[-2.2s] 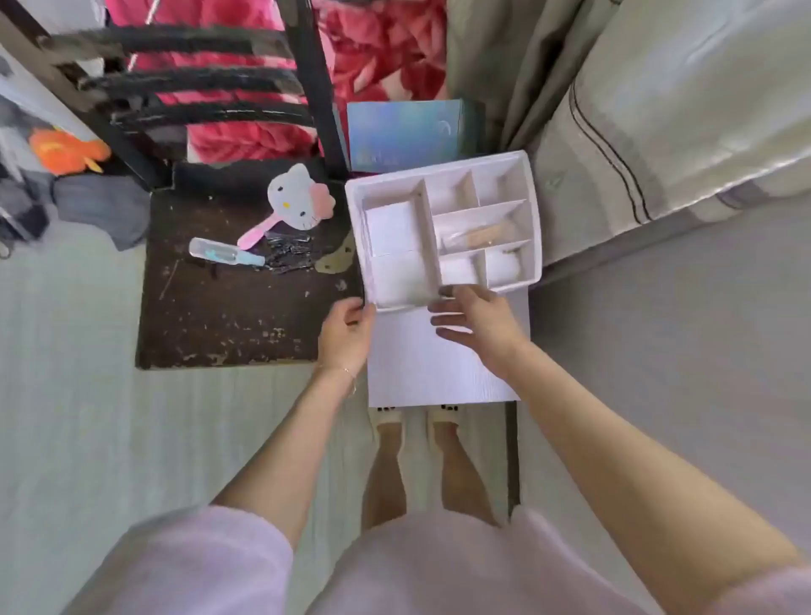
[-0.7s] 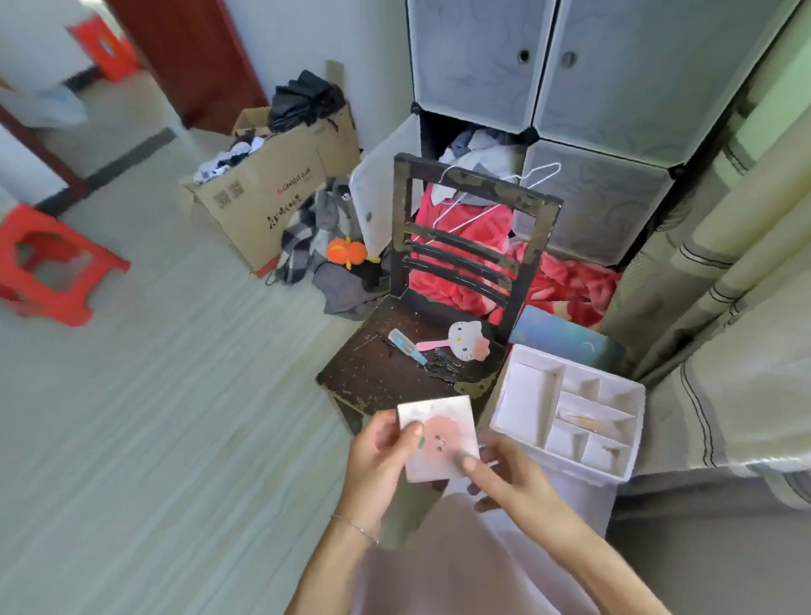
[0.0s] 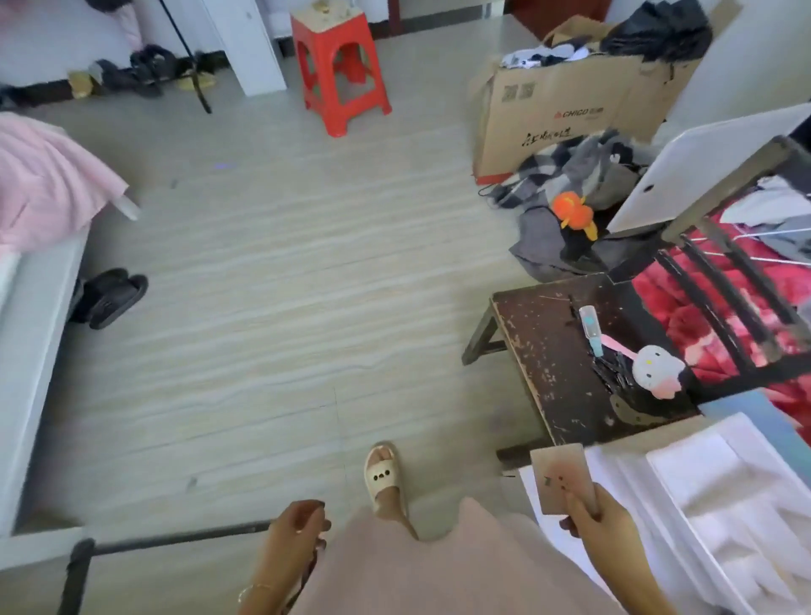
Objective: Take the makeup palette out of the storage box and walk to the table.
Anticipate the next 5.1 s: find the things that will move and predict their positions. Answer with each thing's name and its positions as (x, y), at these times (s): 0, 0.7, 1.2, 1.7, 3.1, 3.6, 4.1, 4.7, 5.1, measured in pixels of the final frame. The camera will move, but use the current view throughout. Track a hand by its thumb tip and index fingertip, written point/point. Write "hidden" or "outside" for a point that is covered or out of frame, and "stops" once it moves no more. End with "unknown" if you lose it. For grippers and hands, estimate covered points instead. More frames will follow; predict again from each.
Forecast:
small swatch notepad with peach cover: (563, 478) (408, 291) (344, 154) (260, 102) outside outside outside outside outside
left hand: (320, 513)/(326, 511) (233, 326)/(242, 323) (230, 194)/(238, 191) (166, 149)/(172, 146) (110, 13)/(114, 12) outside outside outside outside
right hand: (569, 496)/(565, 501) (411, 301)/(408, 306) (352, 159)/(350, 165) (265, 109)/(260, 108) outside outside outside outside outside

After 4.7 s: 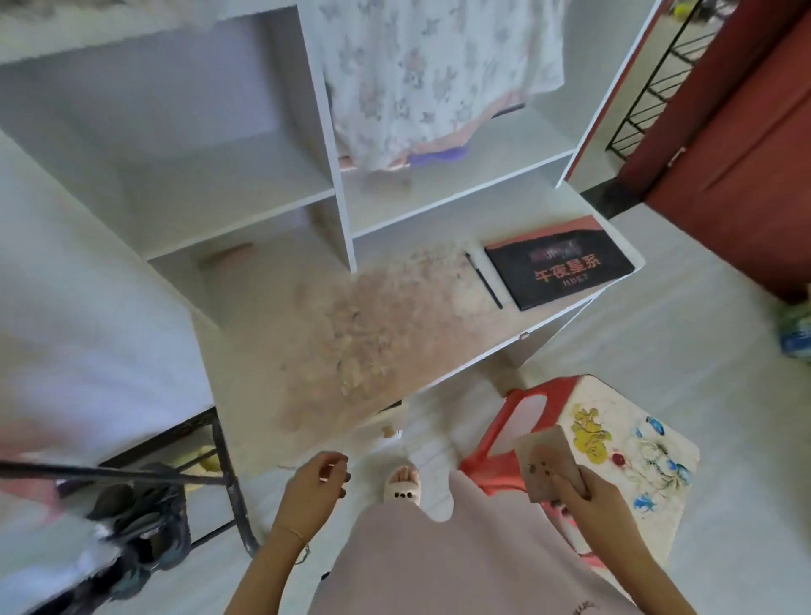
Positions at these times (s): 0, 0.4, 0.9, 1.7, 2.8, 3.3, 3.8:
small swatch notepad with peach cover: (547, 463) (555, 374) (503, 235) (473, 234) (489, 261) (425, 295) (441, 299)
left hand: (341, 464)/(350, 461) (391, 361)/(400, 361) (392, 300)/(392, 299) (441, 281)/(411, 269) (472, 274)/(484, 275) (410, 292)/(409, 293) (479, 280)/(464, 265)
right hand: (555, 480)/(556, 501) (561, 397)/(559, 411) (507, 243)/(507, 248) (474, 234)/(475, 239) (504, 248)/(493, 245) (489, 259)/(485, 258) (514, 260)/(498, 256)

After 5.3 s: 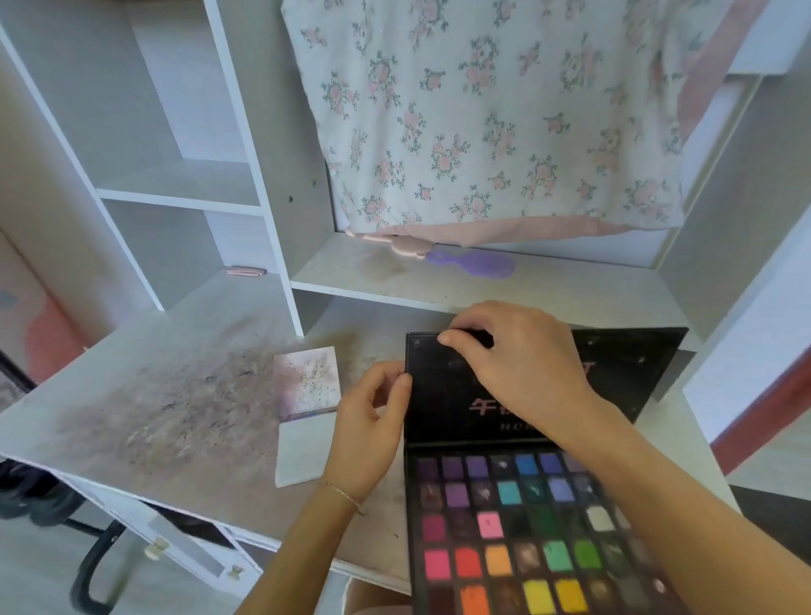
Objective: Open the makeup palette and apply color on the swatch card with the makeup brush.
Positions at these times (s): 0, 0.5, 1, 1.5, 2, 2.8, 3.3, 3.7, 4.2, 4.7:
small swatch notepad with peach cover: (308, 416) (308, 416) (308, 416) (308, 416) (308, 416) (308, 416) (308, 416) (318, 413) (366, 437) (368, 440)
black eyeshadow palette: (539, 463) (517, 502) (530, 529) (515, 464) (510, 433) (505, 415) stops
thin black makeup brush: (405, 463) (405, 463) (405, 463) (405, 463) (383, 439) (352, 405) (414, 399) (497, 460) (512, 483) (474, 395)
left hand: (404, 374)/(423, 371) (375, 410)/(389, 410) (441, 434)/(436, 389) (456, 430)/(452, 381) (443, 379)/(441, 348) (271, 417)/(265, 396) (274, 417)/(268, 395) (290, 404)/(283, 378) (333, 403)/(335, 399) (340, 406)/(342, 405)
right hand: (438, 322)/(441, 327) (458, 433)/(445, 391) (479, 488)/(479, 430) (474, 436)/(473, 387) (459, 393)/(460, 361) (346, 400)/(368, 412) (414, 382)/(406, 374) (480, 444)/(463, 420) (476, 466)/(469, 458) (449, 393)/(440, 400)

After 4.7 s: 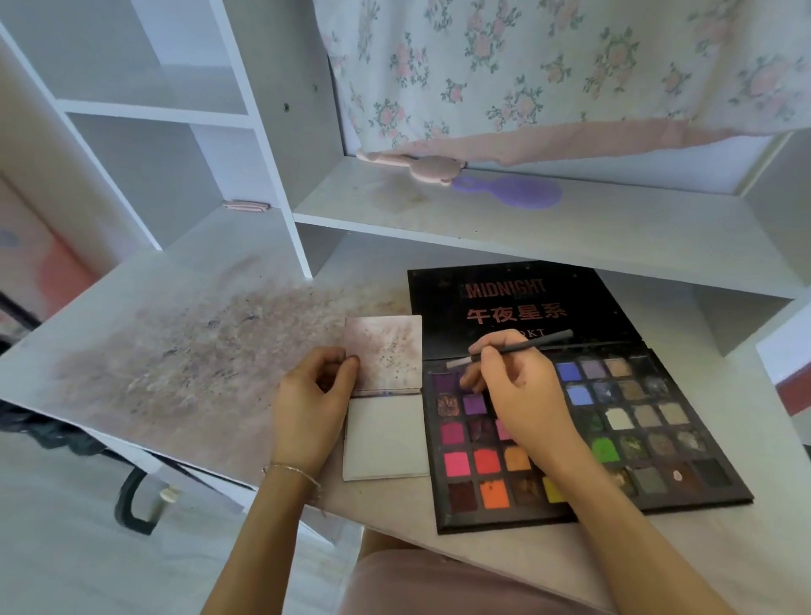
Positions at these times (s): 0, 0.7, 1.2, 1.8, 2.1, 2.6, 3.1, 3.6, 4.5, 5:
thin black makeup brush: (509, 349) (499, 355) (507, 351) (411, 365) (403, 370) (401, 374) (400, 376) (415, 363) (532, 348) (528, 353)
right hand: (478, 344)/(467, 353) (470, 355)/(460, 365) (475, 350)/(462, 359) (381, 373)/(377, 381) (374, 377)/(372, 384) (374, 383)/(371, 390) (373, 382)/(371, 391) (387, 367)/(381, 373) (501, 351)/(489, 358) (498, 357)/(489, 366)

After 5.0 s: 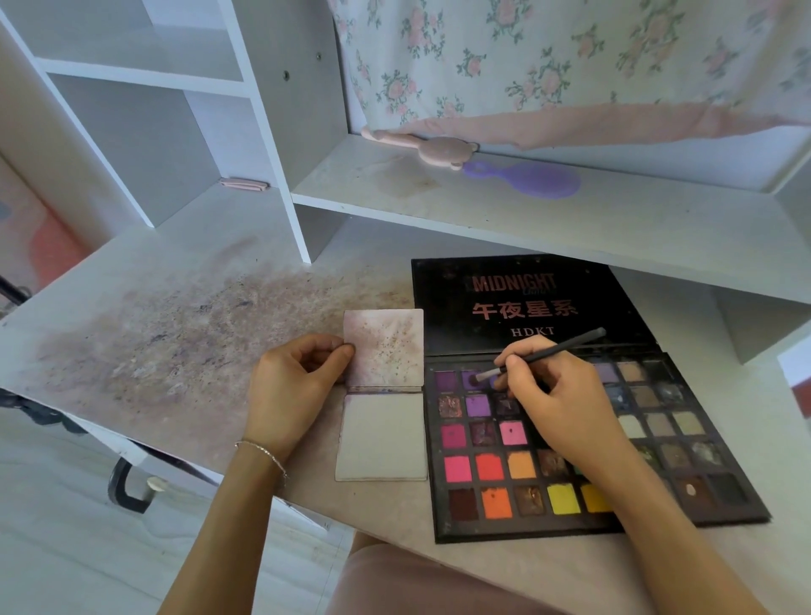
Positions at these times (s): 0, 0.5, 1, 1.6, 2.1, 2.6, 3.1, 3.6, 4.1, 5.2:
thin black makeup brush: (539, 355) (469, 358) (418, 381) (411, 387) (410, 389) (410, 386) (530, 330) (565, 344) (555, 354) (422, 382)
right hand: (505, 357)/(496, 366) (432, 359)/(420, 360) (383, 383)/(380, 391) (376, 391)/(373, 399) (376, 393)/(372, 399) (377, 392)/(373, 397) (490, 329)/(471, 325) (526, 350)/(521, 365) (518, 361)/(514, 376) (388, 385)/(379, 391)

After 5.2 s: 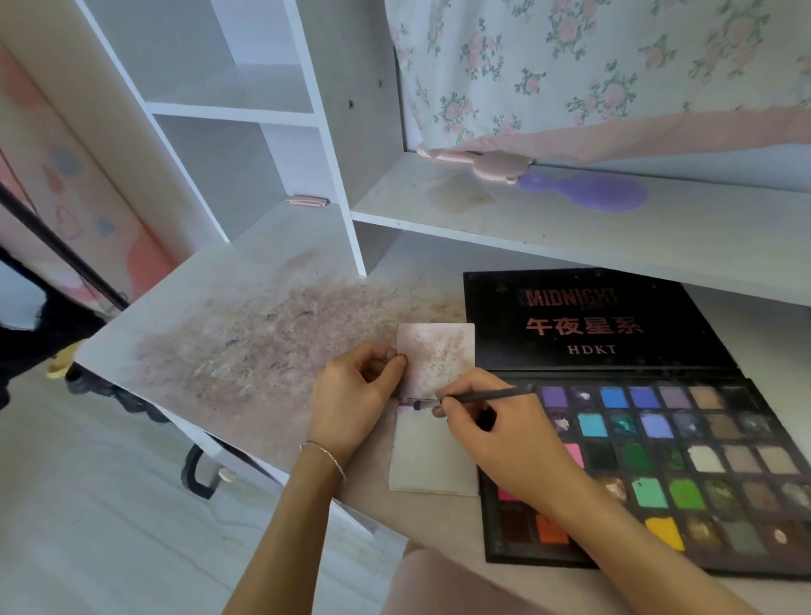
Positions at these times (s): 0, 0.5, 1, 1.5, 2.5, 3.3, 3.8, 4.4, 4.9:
thin black makeup brush: (474, 397) (469, 404) (467, 401) (468, 401) (671, 342) (646, 363) (655, 360) (503, 383) (478, 398)
right hand: (440, 398)/(432, 403) (436, 407)/(425, 408) (435, 402)/(422, 400) (436, 403)/(424, 403) (612, 348)/(604, 351) (599, 374)/(594, 387) (601, 366)/(598, 377) (463, 388)/(459, 391) (442, 403)/(442, 408)

